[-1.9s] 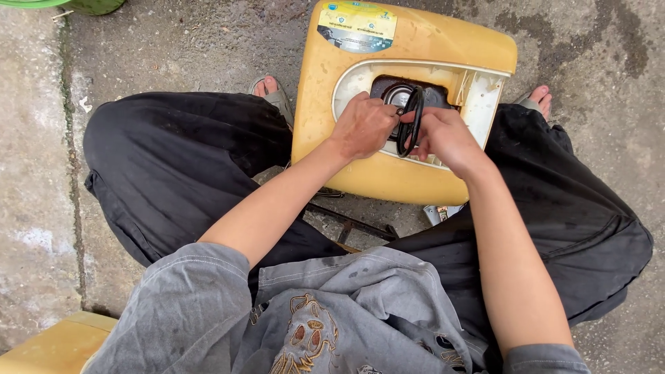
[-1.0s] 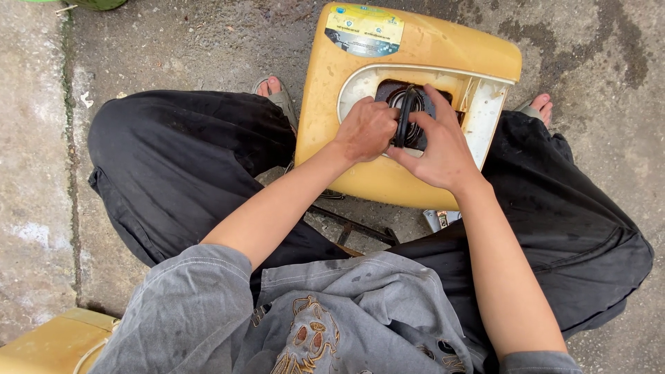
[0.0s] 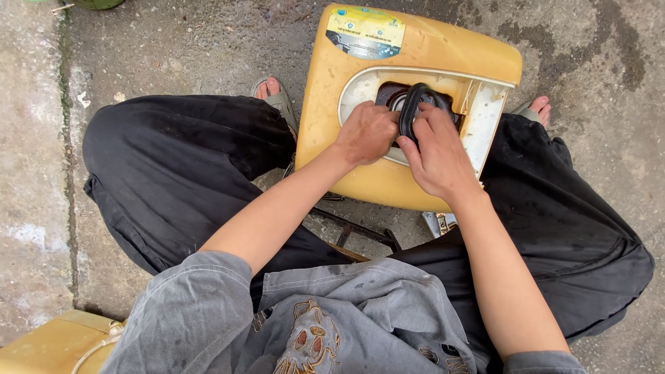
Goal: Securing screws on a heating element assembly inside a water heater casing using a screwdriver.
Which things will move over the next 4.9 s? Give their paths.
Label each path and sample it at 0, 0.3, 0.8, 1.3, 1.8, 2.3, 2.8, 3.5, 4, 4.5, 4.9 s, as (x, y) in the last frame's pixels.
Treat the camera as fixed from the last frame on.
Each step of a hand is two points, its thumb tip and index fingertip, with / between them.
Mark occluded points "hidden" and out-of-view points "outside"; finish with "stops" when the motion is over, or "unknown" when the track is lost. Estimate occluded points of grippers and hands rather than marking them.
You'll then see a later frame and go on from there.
black rubber gasket ring: (412, 112) (411, 118) (410, 120) (405, 108) (408, 110) (408, 117) (411, 122) (403, 120) (400, 121) (399, 124) (399, 116)
left hand: (391, 126)/(386, 136) (392, 125)/(385, 137) (394, 124)/(386, 137) (391, 123)/(386, 139) (390, 123)/(385, 139) (387, 124)/(383, 138) (387, 122)/(383, 135) (383, 129)/(382, 129) (401, 143)/(388, 121) (392, 132)/(386, 129) (390, 127)/(387, 131)
right hand: (398, 137)/(417, 141) (412, 140)/(428, 149) (420, 140)/(438, 143) (408, 132)/(421, 134) (413, 119)/(411, 107) (417, 114)/(407, 110) (425, 126)/(415, 124) (415, 124)/(418, 128) (407, 118)/(414, 120) (412, 114)/(414, 116) (412, 114)/(412, 118)

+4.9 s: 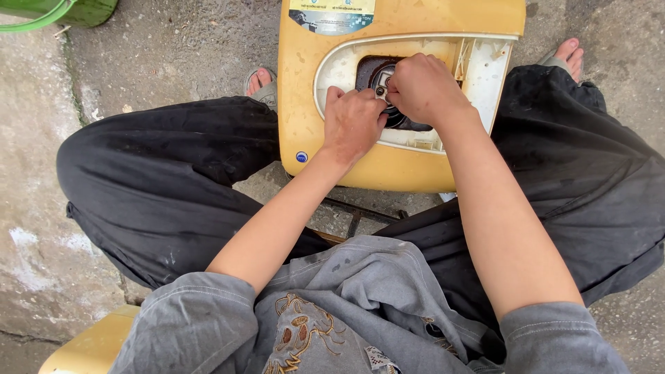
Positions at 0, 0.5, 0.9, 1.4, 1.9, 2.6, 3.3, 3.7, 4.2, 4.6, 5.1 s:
yellow water heater casing: (397, 84) (400, 80) (397, 80) (395, 78) (395, 75) (398, 80) (390, 79) (393, 79) (395, 78) (392, 78) (388, 58)
black rubber gasket ring: (389, 98) (394, 83) stops
left hand: (379, 111)/(377, 115) (380, 100)/(384, 93) (385, 79)/(384, 39) (380, 66)/(368, 53) (390, 63)/(359, 53) (376, 93)/(374, 90) (372, 91)/(375, 97) (379, 96)/(373, 99) (379, 101)/(374, 93) (383, 91)/(372, 98) (381, 90)/(367, 102)
right hand: (402, 94)/(404, 98) (396, 107)/(408, 112) (396, 104)/(399, 109) (396, 101)/(399, 107) (398, 103)/(398, 106) (395, 97)/(402, 104) (396, 93)/(401, 103) (395, 96)/(407, 111) (394, 95)/(406, 108) (396, 92)/(408, 107) (408, 109)/(410, 113)

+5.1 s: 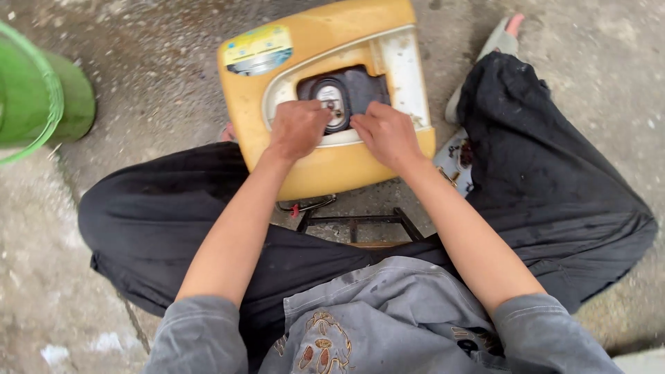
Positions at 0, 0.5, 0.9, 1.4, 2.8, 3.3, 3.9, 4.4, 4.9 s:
heating element with oval metal flange: (330, 105) (332, 104) (345, 102) (353, 101) (351, 103) (349, 103) (346, 101) (364, 112) (352, 115)
gray cover panel with thermostat: (457, 164) (457, 164) (475, 148) (477, 158) (525, 149) (525, 149) (525, 149) (525, 149) hidden
left hand: (328, 114)/(321, 128) (327, 114)/(328, 114) (339, 112)/(339, 109) (348, 115)/(349, 110) (348, 116)/(346, 118) (346, 114)/(347, 117) (345, 111)/(342, 119) (363, 117)/(354, 129) (350, 119)/(341, 135)
right hand: (354, 122)/(359, 125) outside (444, 202)/(431, 205) (450, 199)/(443, 196) (445, 186)/(444, 188) (448, 188)/(448, 189) (448, 187)/(447, 189) (448, 178)/(450, 177) (484, 209)/(490, 207)

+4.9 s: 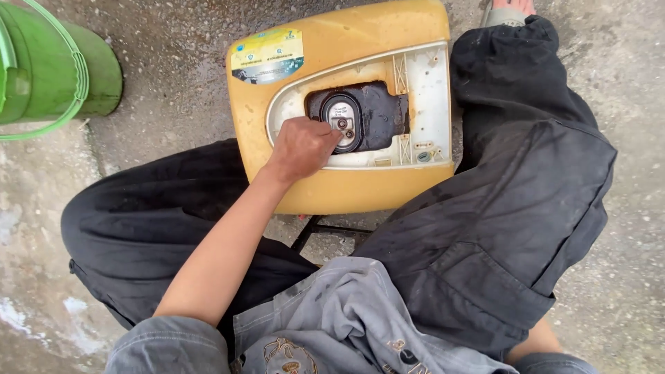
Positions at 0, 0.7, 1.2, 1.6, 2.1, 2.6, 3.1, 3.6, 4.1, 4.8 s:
brass-colored metal clamp bracket: hidden (603, 95) (336, 123) (339, 122) (336, 125) (335, 125) (340, 121) (333, 121) stops
left hand: (338, 128)/(329, 144) (325, 133)/(326, 143) (324, 136)/(327, 143) (331, 132)/(332, 142) (335, 133)/(334, 143) (335, 131)/(334, 140) (334, 128)/(334, 140) (330, 134)/(325, 138) (330, 130)/(329, 120) (325, 131)/(324, 114)
right hand: (496, 228)/(503, 225) (594, 125)/(614, 89) (345, 130)/(337, 113) (343, 133)/(338, 114) (338, 136)/(331, 117) (345, 132)/(333, 117) (355, 138)/(360, 137) (348, 134)/(359, 140) (347, 132)/(358, 142) (347, 135)/(351, 134)

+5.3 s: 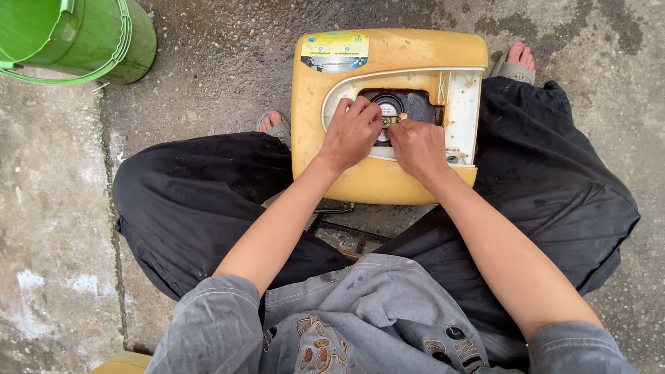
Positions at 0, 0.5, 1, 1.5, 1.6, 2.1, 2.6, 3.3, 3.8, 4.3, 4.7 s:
left hand: (379, 124)/(376, 126) (379, 128)/(376, 124) (370, 129)/(372, 109) (375, 131)/(376, 124) (377, 131)/(376, 124) (382, 124)/(377, 121) (386, 124)/(377, 122) (377, 129)/(375, 129) (378, 128)/(374, 130) (385, 128)/(381, 130) (394, 130)/(388, 133)
right hand: (392, 134)/(392, 131) (393, 132)/(391, 129) (393, 131)/(392, 129) (393, 131)/(392, 128) (392, 131)/(392, 128) (392, 131)/(391, 129) (390, 131)/(393, 131) (560, 249)/(560, 243) (470, 240)/(472, 239) (462, 226)/(464, 224) (452, 226)/(454, 224)

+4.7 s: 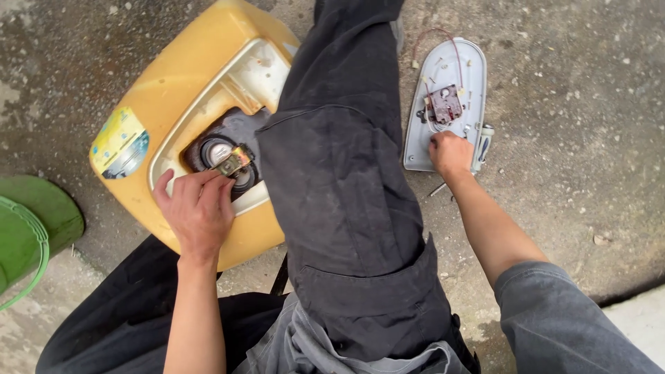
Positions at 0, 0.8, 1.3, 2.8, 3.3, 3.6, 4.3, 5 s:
heating element with oval metal flange: (224, 159) (224, 180) (221, 183) (229, 186) stops
brass-colored metal clamp bracket: (232, 163) (229, 179) (225, 182) stops
small brass fastener: (434, 140) (324, 167) (195, 197) (208, 191) (209, 191) (206, 193) stops
left hand: (232, 174)/(227, 183) (221, 192)/(224, 191) (217, 190)/(221, 191) (219, 186)/(225, 193) (218, 188)/(226, 193) stops
right hand: (432, 145)/(434, 141) (451, 44)/(457, 61) (234, 170)/(230, 168) (244, 167)/(243, 169) (243, 165)/(245, 167) (243, 167)/(245, 165) stops

